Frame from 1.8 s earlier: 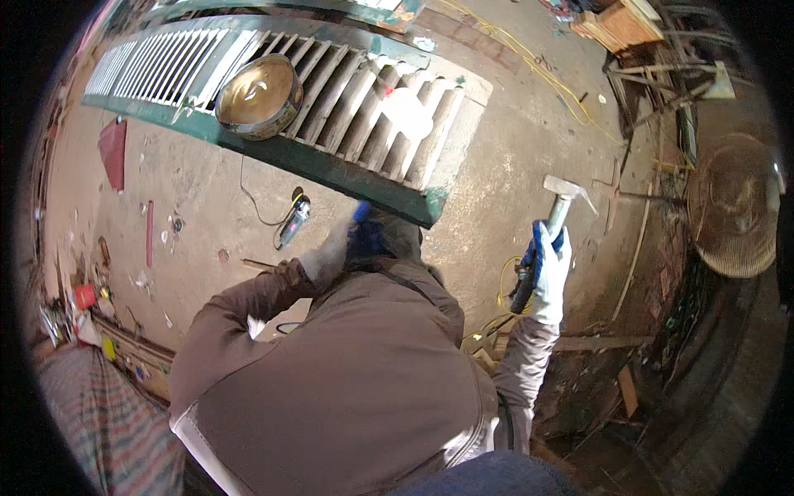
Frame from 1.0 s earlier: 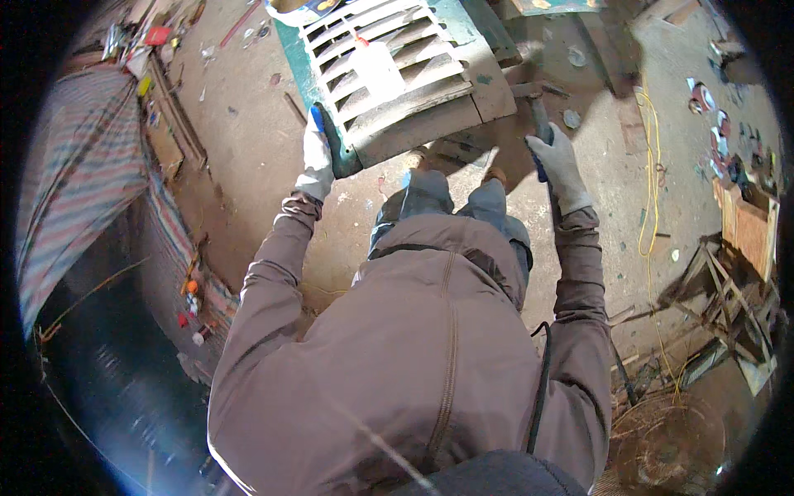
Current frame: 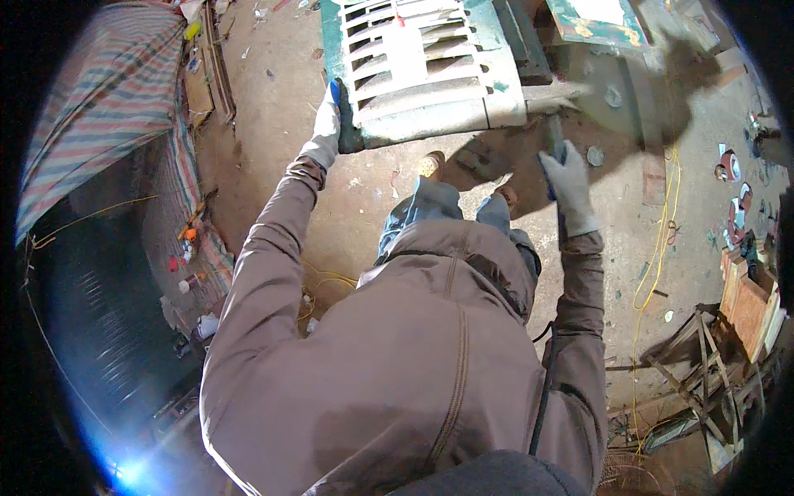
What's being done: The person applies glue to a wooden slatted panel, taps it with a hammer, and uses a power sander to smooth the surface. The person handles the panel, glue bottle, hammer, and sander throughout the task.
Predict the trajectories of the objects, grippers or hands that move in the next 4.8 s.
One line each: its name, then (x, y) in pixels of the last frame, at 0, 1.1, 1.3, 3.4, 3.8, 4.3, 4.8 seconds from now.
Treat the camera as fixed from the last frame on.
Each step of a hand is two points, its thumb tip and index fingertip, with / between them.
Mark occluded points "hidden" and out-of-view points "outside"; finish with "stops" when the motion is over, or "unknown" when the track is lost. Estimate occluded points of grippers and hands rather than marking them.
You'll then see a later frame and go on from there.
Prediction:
claw hammer: (556, 143) (557, 124) (582, 138) (452, 176) (310, 196) (342, 191) (344, 191)
left hand: (329, 79)/(349, 82) (450, 64)/(422, 33) (495, 43)/(478, 7) (413, 183)/(414, 170) (296, 163)/(310, 170) (334, 155)/(342, 164) (336, 155)/(342, 165)
right hand: (542, 151)/(552, 152) (545, 138)/(559, 138) (566, 147)/(580, 147) (440, 192)/(449, 168) (553, 79)/(554, 92) (556, 78)/(552, 95) (549, 77)/(549, 91)

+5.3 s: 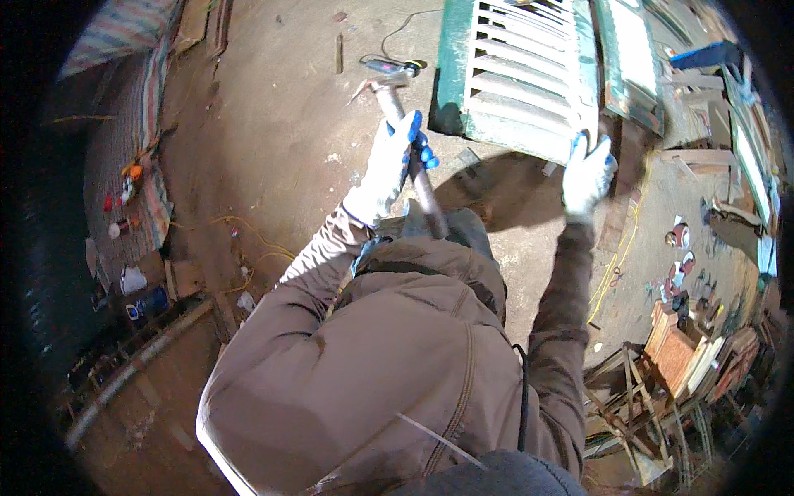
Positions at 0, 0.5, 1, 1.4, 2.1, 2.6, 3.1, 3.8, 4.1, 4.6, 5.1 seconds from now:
claw hammer: (407, 149) (590, 213) (592, 209) (588, 211) (595, 226) (585, 217) (575, 216) (596, 197) (566, 231) (524, 271) (565, 263)
left hand: (421, 113)/(420, 127) (439, 99)/(421, 81) (445, 88)/(452, 91) (449, 88)/(455, 91) (442, 89)/(451, 93) (441, 86)/(451, 93) (440, 86)/(446, 90) (436, 91)/(425, 92) (471, 107)/(456, 70) (581, 88)/(584, 56) (566, 60)/(555, 22)
right hand: (581, 138)/(601, 137) (595, 212)/(588, 201) (606, 208)/(589, 210) (602, 207)/(586, 211) (606, 217)/(586, 212) (600, 211)/(583, 214) (592, 210)/(575, 211) (603, 195)/(599, 199) (570, 237)/(574, 234) (520, 276)/(525, 278) (530, 186)/(539, 195)

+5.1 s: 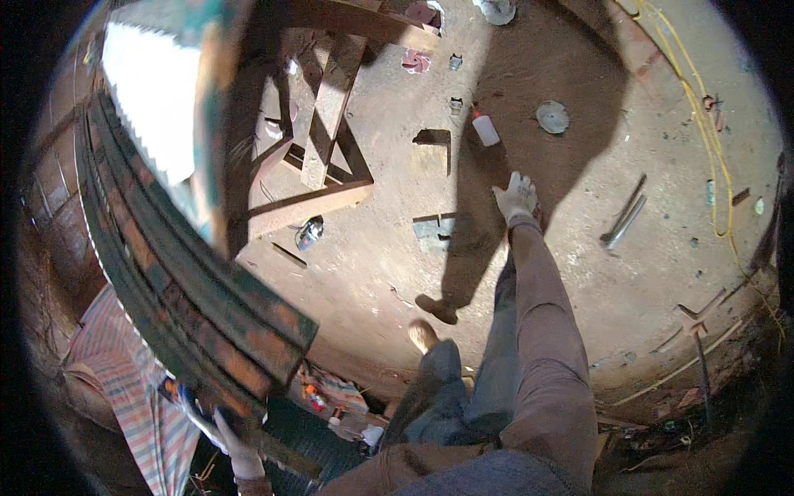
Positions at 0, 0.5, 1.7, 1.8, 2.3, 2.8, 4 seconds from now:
white glue bottle with red nozzle: (485, 129) (484, 132) outside outside outside outside outside
left hand: (213, 408)/(185, 388) (217, 413)/(189, 395) (258, 428)/(240, 425) (259, 427)/(242, 424) (268, 430)/(249, 423) (270, 433)/(250, 429) (279, 427)/(266, 412)
right hand: (494, 190)/(518, 173) (479, 145)/(493, 135) (371, 485)/(379, 484) (376, 487)/(385, 488) (370, 489)/(380, 493) (347, 490)/(360, 494) outside/(369, 495)

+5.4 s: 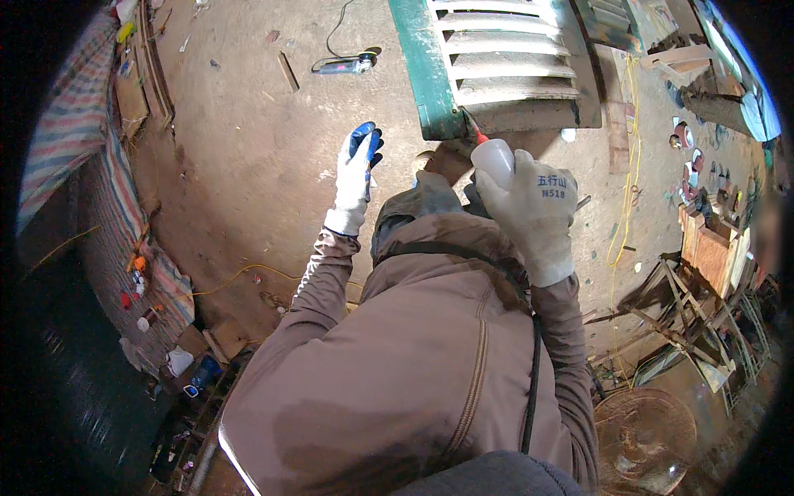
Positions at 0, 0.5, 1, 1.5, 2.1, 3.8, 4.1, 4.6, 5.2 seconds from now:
white glue bottle with red nozzle: (494, 162) (496, 187) (491, 168) (498, 129) (503, 123) (598, 208) (609, 204) (626, 176) (654, 180)
round tub of sawdust filler: hidden hidden hidden hidden hidden outside (507, 0) outside (484, 4)
left hand: (369, 134)/(373, 126) (368, 130)/(370, 120) (369, 128)/(371, 121) (365, 128)/(368, 120) (347, 94)/(347, 83) outside (488, 42)/(485, 31) (490, 8)/outside outside
right hand: (486, 172)/(513, 178) (486, 197)/(512, 196) (487, 183)/(513, 159) (511, 154)/(508, 115) (519, 130)/(512, 109) (586, 211)/(604, 193) (601, 206)/(611, 188) (622, 185)/(627, 167) (651, 191)/(652, 174)

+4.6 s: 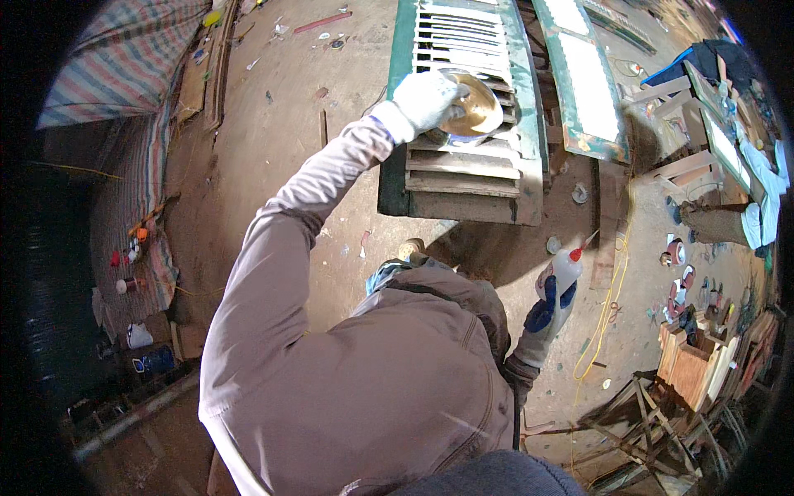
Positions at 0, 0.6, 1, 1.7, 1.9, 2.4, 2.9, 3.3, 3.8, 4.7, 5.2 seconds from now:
white glue bottle with red nozzle: (563, 274) (601, 282) (608, 273) (601, 229) (610, 213) (601, 219) (609, 221) (606, 221) (605, 220) stops
round tub of sawdust filler: (464, 107) (454, 108) (462, 115) (477, 126) stops
left hand: (460, 114)/(463, 90) (472, 105)/(475, 97) (468, 99)/(464, 96) (491, 182)/(484, 172) (496, 214)/(490, 205) (533, 217)/(492, 199) (530, 224)/(503, 201) (528, 225)/(504, 202) (528, 223)/(501, 199) (536, 242)/(509, 213) (543, 235)/(523, 209)
right hand: (555, 281)/(569, 267) (594, 292)/(603, 277) (601, 284)/(607, 267) (600, 232)/(601, 209) (609, 220)/(608, 201) (602, 228)/(597, 207) (608, 227)/(604, 208) (605, 228)/(602, 208) (604, 227)/(600, 207) stops

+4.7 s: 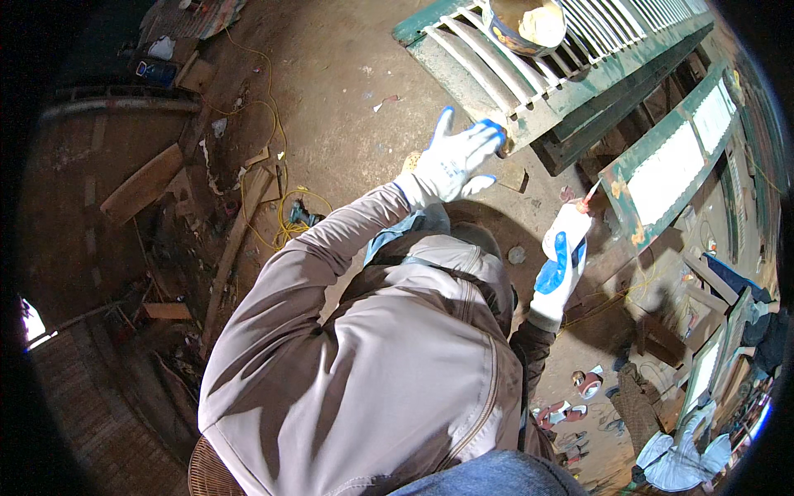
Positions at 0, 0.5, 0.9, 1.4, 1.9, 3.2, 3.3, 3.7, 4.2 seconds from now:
white glue bottle with red nozzle: (567, 231) (566, 232) (565, 233) (565, 234) (563, 228) (542, 197) (537, 192) (531, 182) (537, 177)
left hand: (492, 180)/(494, 134) (503, 180)/(508, 139) (512, 178)/(522, 142) (489, 177)/(496, 135) (486, 166)/(488, 122) (467, 176)/(464, 132) (448, 173)/(438, 132) (416, 174)/(397, 146) (414, 176)/(399, 150)
right hand: (563, 235)/(574, 220) (560, 237)/(574, 221) (559, 239)/(573, 223) (560, 238)/(572, 223) (557, 233)/(566, 218) (529, 204)/(556, 184) (526, 201)/(554, 181) (522, 190)/(546, 168) (531, 184)/(551, 163)

